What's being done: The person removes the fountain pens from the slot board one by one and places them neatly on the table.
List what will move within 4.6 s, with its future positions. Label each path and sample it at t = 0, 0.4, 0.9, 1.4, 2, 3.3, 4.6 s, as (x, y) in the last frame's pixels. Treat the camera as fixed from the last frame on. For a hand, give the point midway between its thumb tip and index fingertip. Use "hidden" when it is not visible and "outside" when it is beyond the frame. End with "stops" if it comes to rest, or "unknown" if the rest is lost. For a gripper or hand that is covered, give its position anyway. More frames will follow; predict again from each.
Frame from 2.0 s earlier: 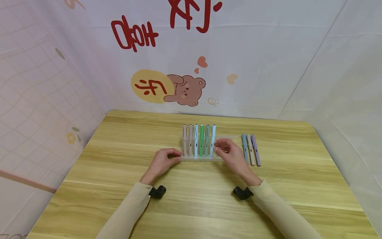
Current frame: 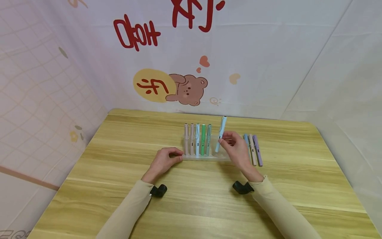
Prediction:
light blue fountain pen: (221, 134) (227, 134) (238, 135) (250, 138) (263, 141) (269, 148) (263, 150)
right hand: (221, 138) (227, 137) (238, 140) (250, 143) (264, 146) (271, 150) (264, 154)

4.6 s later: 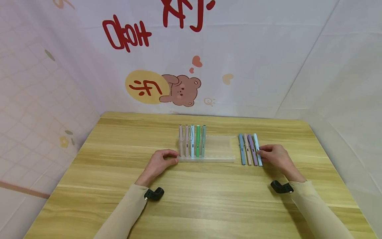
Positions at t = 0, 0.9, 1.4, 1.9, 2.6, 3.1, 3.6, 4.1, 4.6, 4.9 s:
grey-green fountain pen: (204, 141) (204, 141) (204, 141) (204, 141) (204, 141) (204, 141) (203, 141) (204, 140) (208, 137) (213, 135)
right hand: (259, 152) (259, 153) (263, 149) (261, 143) (227, 147) (207, 147) (205, 148) (205, 147) (208, 143) (213, 141)

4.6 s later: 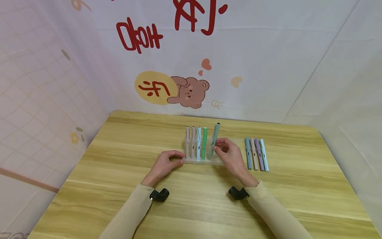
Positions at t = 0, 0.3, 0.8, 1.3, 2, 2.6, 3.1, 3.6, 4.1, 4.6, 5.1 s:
grey-green fountain pen: (214, 140) (220, 138) (231, 136) (246, 138) (263, 141) (274, 145) (277, 148) (276, 150) (272, 153) (271, 155) (270, 156)
right hand: (215, 146) (220, 144) (231, 143) (247, 145) (263, 148) (275, 151) (279, 152) (278, 154) (275, 156) (274, 158) (273, 160)

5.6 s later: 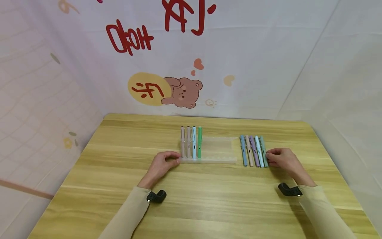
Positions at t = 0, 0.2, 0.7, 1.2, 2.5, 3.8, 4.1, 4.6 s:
bright green fountain pen: (200, 142) (200, 142) (200, 142) (200, 142) (200, 142) (201, 140) (204, 136) (208, 134)
right hand: (267, 156) (267, 156) (270, 152) (265, 147) (216, 152) (201, 146) (203, 142) (207, 140)

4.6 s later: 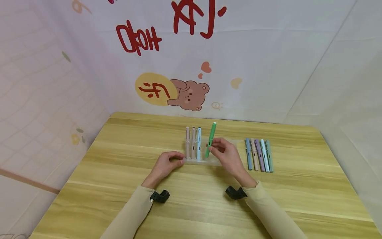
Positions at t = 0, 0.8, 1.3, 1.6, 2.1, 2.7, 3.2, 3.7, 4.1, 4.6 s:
bright green fountain pen: (210, 140) (218, 145) (228, 147) (233, 147) (241, 149) (254, 156) (265, 159) (273, 160) (276, 162) (276, 163)
right hand: (209, 146) (217, 151) (227, 153) (233, 153) (241, 156) (255, 161) (266, 164) (275, 165) (278, 165) (278, 167)

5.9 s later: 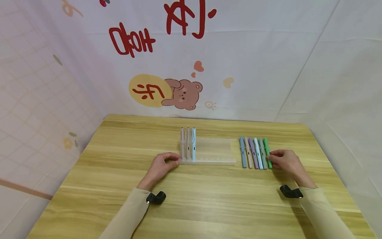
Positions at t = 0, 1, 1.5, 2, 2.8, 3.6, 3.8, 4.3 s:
right hand: (270, 157) (272, 157) (277, 152) (273, 148) (247, 152) (220, 153) (215, 153) (204, 153)

